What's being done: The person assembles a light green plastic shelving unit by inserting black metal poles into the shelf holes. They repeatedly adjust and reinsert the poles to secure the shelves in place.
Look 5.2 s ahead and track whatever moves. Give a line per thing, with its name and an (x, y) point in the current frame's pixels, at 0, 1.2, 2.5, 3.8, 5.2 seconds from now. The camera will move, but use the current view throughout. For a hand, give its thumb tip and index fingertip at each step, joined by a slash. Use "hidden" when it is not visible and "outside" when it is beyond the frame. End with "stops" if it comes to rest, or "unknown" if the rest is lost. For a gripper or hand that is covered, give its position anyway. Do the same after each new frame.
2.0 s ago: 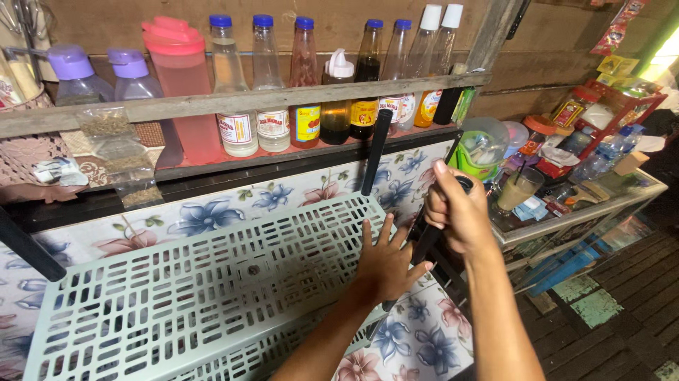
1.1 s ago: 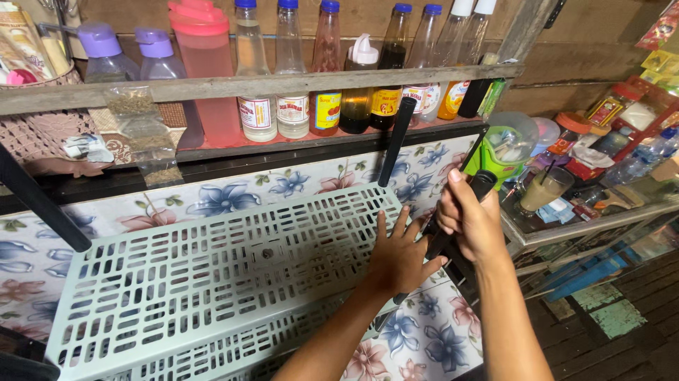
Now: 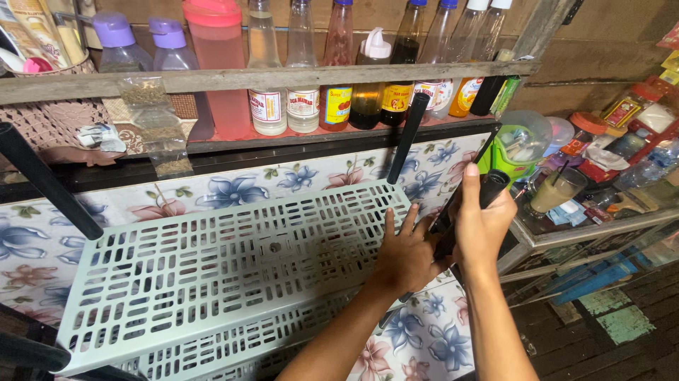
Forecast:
right hand: (471, 166)/(468, 182) (469, 181)/(465, 198) (471, 169)/(468, 181) (464, 183)/(460, 193) (476, 195)/(456, 219)

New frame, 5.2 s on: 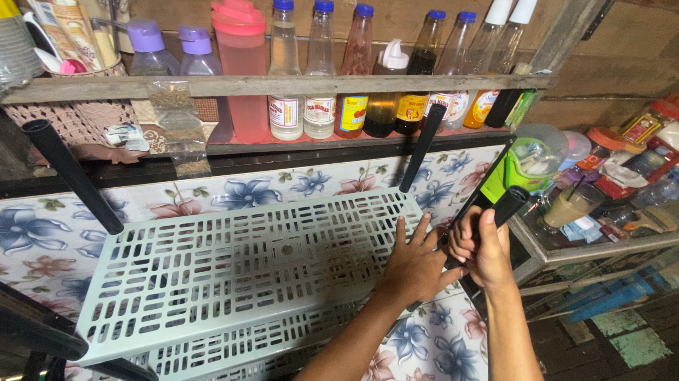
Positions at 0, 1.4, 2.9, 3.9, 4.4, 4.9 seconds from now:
left hand: (462, 276)/(451, 244) (449, 271)/(455, 238) (453, 274)/(455, 238) (456, 274)/(453, 240) (462, 274)/(452, 241) (466, 275)/(448, 249)
right hand: (488, 208)/(467, 231) (476, 204)/(482, 197) (467, 205)/(472, 197) (472, 194)/(475, 200) (477, 197)/(467, 197) (477, 195)/(460, 213)

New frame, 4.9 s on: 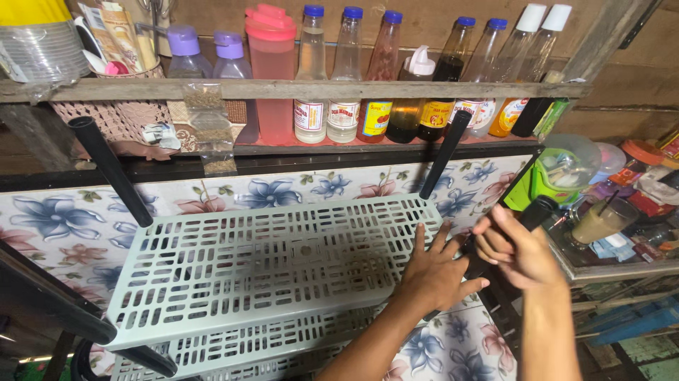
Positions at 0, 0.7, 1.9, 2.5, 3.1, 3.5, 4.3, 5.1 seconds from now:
left hand: (486, 284)/(468, 257) (480, 284)/(467, 252) (477, 279)/(473, 247) (482, 282)/(467, 250) (485, 282)/(472, 251) (468, 283)/(475, 252) stops
right hand: (501, 203)/(483, 220) (496, 195)/(488, 218) (500, 211)/(511, 204) (506, 195)/(491, 195) (501, 193)/(491, 216) (499, 219)/(521, 213) (493, 217)/(522, 206) (492, 210)/(513, 201)

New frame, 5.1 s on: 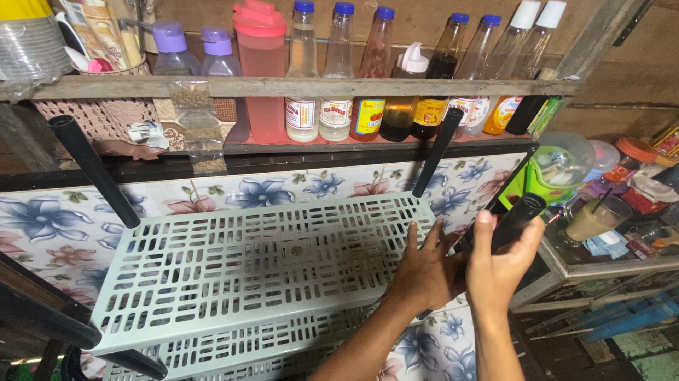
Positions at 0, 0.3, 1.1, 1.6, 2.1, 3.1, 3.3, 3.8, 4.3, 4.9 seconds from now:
right hand: (487, 211)/(509, 202) (487, 194)/(476, 208) (497, 190)/(484, 206) (492, 206)/(523, 196) (499, 192)/(477, 199) (501, 194)/(498, 190) (498, 197)/(504, 198) (500, 196)/(484, 199) (492, 199)/(483, 193) (506, 204)/(513, 182)

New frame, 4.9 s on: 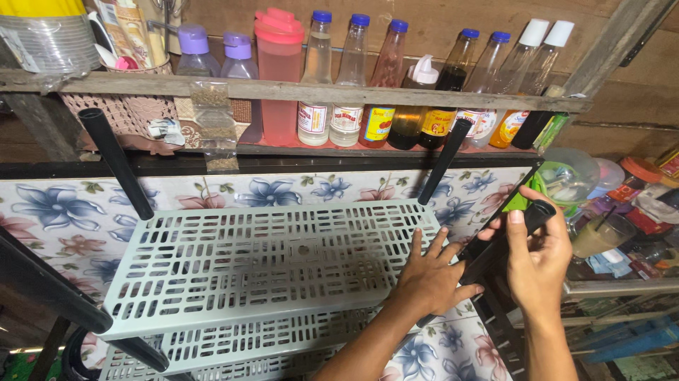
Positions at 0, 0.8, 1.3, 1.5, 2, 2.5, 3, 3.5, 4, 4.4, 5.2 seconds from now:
black pole: (506, 242) (532, 234) (490, 246) (464, 255) (403, 243) (294, 258) (105, 345) outside outside outside outside
left hand: (483, 292)/(470, 260) (481, 274)/(469, 255) (406, 243)/(419, 224) (384, 245)/(387, 225) (326, 251)/(321, 220) (219, 293)/(196, 258) outside outside outside outside outside
right hand: (512, 214)/(520, 193) (570, 200)/(582, 180) (537, 246)/(579, 233) (509, 262)/(544, 264) (449, 272)/(485, 247) (347, 275)/(377, 240) (168, 339)/(196, 283) outside/(28, 372) outside/(97, 380) outside outside

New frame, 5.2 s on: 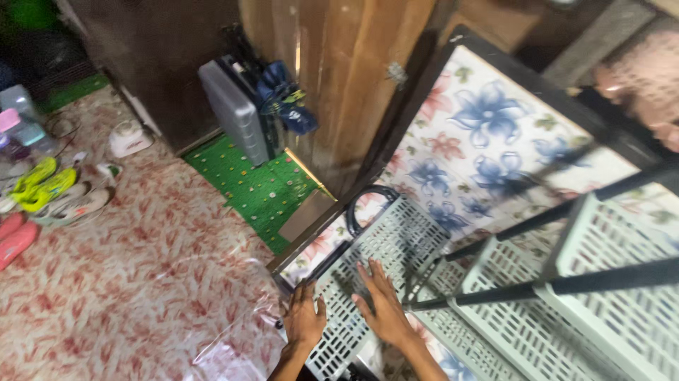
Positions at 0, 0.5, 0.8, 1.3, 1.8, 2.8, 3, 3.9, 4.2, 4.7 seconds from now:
left hand: (321, 299)/(314, 280) outside outside outside outside (621, 361)/outside (624, 360)/(674, 311) (585, 314)/(577, 286) (584, 287)/(576, 258) (638, 274)/(618, 267)
right hand: (353, 295)/(359, 262) outside outside outside outside outside outside (648, 345)/(621, 295) (662, 316)/(601, 266) outside

